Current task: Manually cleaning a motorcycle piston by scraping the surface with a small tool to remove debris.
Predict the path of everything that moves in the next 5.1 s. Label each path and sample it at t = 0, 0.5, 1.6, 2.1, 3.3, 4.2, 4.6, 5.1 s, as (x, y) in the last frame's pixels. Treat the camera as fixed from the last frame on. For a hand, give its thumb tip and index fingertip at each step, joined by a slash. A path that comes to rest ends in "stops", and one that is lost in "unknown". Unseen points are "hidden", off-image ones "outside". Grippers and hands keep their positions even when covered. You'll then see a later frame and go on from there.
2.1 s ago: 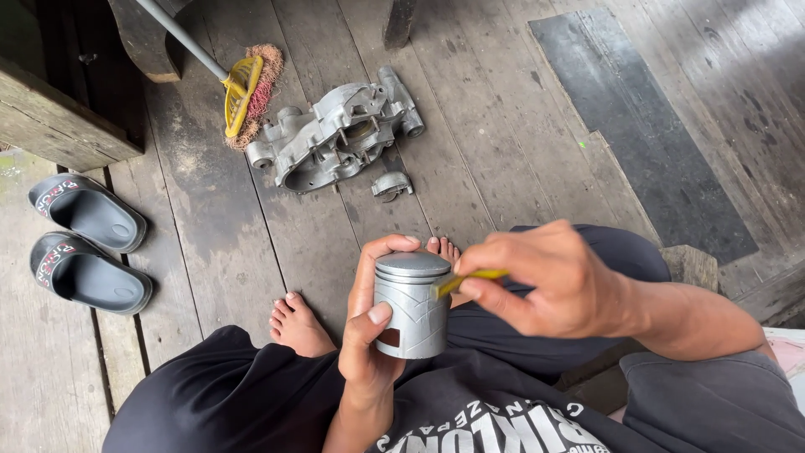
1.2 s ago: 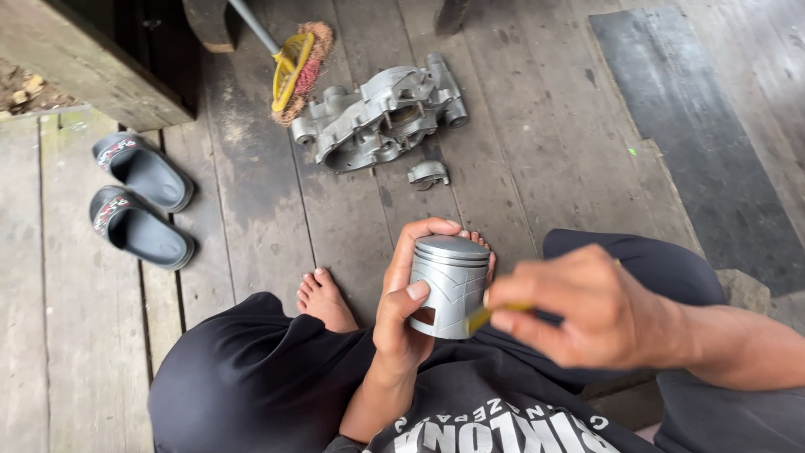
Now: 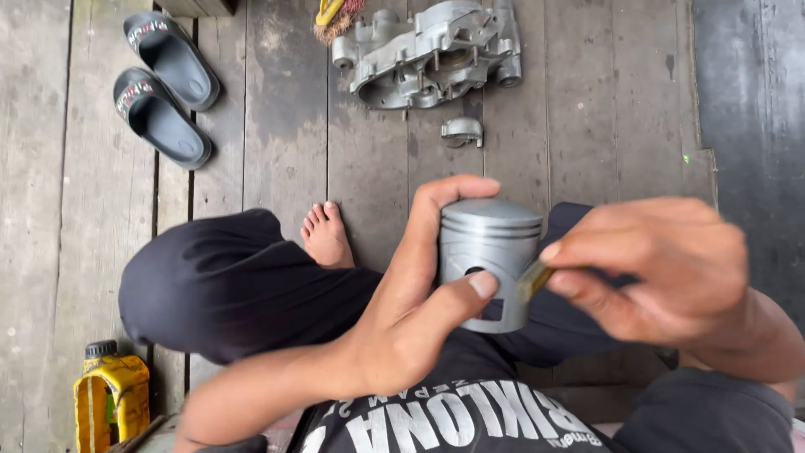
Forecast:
silver motorcycle piston: (488, 266) (527, 162) (419, 202) (421, 213) (418, 222) (423, 230) (427, 236) (429, 237)
yellow utility knife: (572, 262) (619, 201) (505, 187) (514, 206) (522, 229) (500, 268) (517, 245) (502, 274)
left hand: (476, 286)/(491, 186) (504, 92)/(567, 64) (404, 127)/(457, 144) (421, 145)/(466, 149) (418, 162)/(463, 163) (428, 169)/(467, 175) (434, 175)/(473, 181) (439, 179)/(477, 181)
right hand: (545, 277)/(562, 254) (571, 210)/(605, 185) (469, 196)/(482, 178) (480, 214)/(494, 197) (469, 241)/(482, 231) (460, 279)/(463, 263) (473, 258)/(477, 242) (464, 283)/(466, 268)

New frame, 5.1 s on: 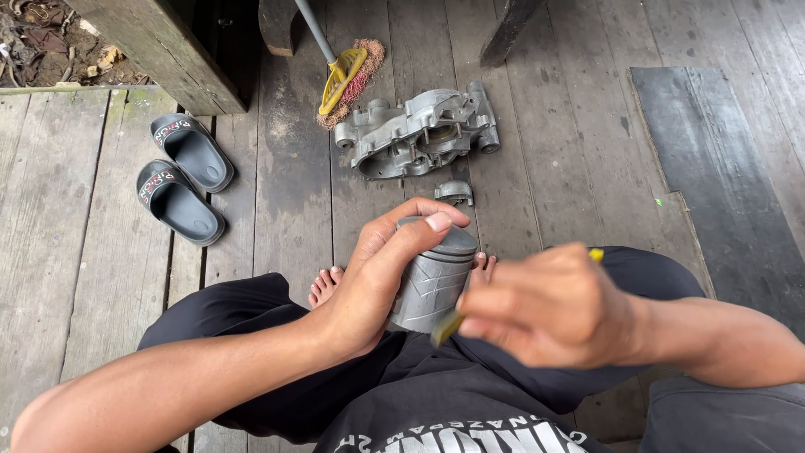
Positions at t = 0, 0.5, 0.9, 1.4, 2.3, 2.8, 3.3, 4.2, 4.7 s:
silver motorcycle piston: (431, 277) (432, 273) (434, 280) (439, 284) (433, 288) (430, 289) (429, 295) (426, 294) (440, 304)
yellow utility knife: (501, 305) (499, 307) (508, 296) (504, 315) (501, 320) (511, 296) (516, 286) (502, 315) (509, 316)
left hand: (436, 225)/(468, 225) (432, 221)/(464, 223) (433, 228)/(467, 228) (439, 230)/(473, 232) (433, 234)/(467, 236) (428, 234)/(465, 237) (427, 241)/(464, 246) (423, 242)/(458, 245) (439, 258)/(460, 259)
right hand: (467, 317)/(468, 301) (463, 323)/(467, 310) (470, 318)/(467, 304) (471, 331)/(473, 318) (465, 338)/(468, 322) (472, 316)/(474, 305) (476, 300)/(485, 285) (461, 325)/(462, 314) (476, 330)/(478, 315)

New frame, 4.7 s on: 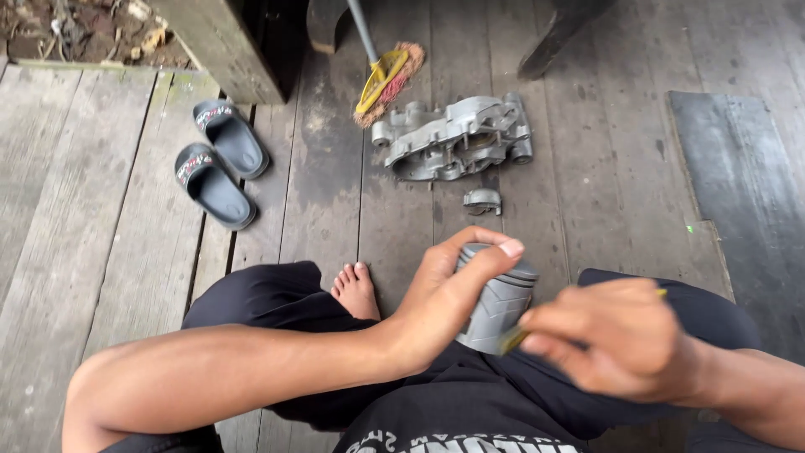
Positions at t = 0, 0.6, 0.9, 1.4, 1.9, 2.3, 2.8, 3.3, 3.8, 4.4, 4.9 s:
silver motorcycle piston: (497, 299) (502, 319) (499, 315) (504, 316) (499, 303) (506, 317) (495, 319) (500, 313) (521, 317) (523, 320) (513, 320)
yellow utility knife: (570, 321) (562, 352) (573, 320) (590, 305) (586, 318) (602, 313) (591, 323) (582, 343) (619, 323) (627, 335) (626, 307)
left hand: (505, 253)/(519, 256) (516, 275)/(522, 270) (509, 269)/(518, 268) (518, 270)/(522, 272) (513, 257)/(525, 261) (520, 270)/(532, 275) (505, 271)/(521, 276) (511, 262)/(525, 271) (536, 271)/(545, 275) (496, 319)/(536, 260) (494, 327)/(527, 268)
right hand: (530, 330)/(538, 316) (529, 366)/(533, 354) (539, 335)/(545, 322) (554, 312)/(563, 295) (540, 335)/(542, 321) (560, 320)/(572, 304) (547, 333)/(548, 319) (542, 351)/(545, 337) (569, 336)/(571, 321) (581, 350)/(585, 341) (583, 314)/(593, 298)

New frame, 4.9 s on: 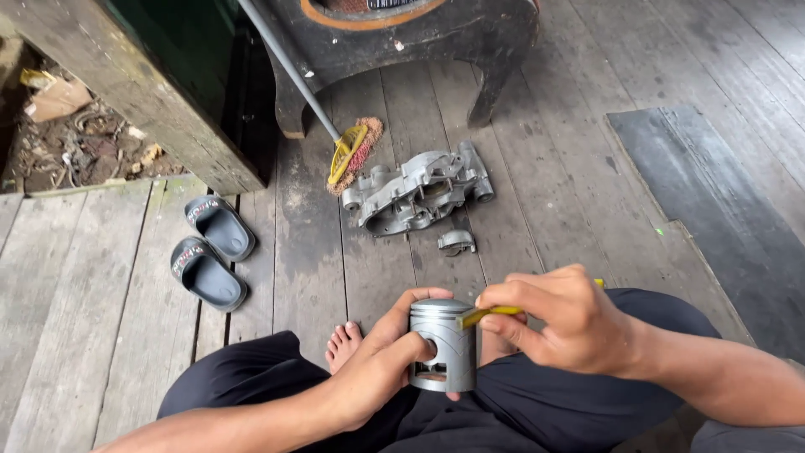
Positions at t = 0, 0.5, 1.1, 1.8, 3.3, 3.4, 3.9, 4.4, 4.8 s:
silver motorcycle piston: (443, 345) (439, 345) (437, 347) (441, 340) (438, 349) (435, 351) (436, 356) (434, 359) (433, 362)
yellow utility knife: (517, 308) (519, 321) (517, 324) (513, 320) (496, 373) (510, 320) (500, 372) (498, 378) (496, 379)
left hand: (422, 353)/(450, 296) (418, 352)/(444, 300) (419, 352)/(447, 306) (426, 344)/(450, 299) (436, 308)/(455, 309) (434, 307)/(452, 308) (432, 316)/(456, 313) (427, 321)/(453, 312) (428, 327)/(453, 315)
right hand: (487, 323)/(486, 306) (478, 345)/(478, 331) (479, 349)/(476, 333) (480, 340)/(476, 327) (466, 395)/(465, 380) (476, 333)/(476, 319) (470, 387)/(469, 375) (467, 394)/(466, 381) (465, 398)/(464, 383)

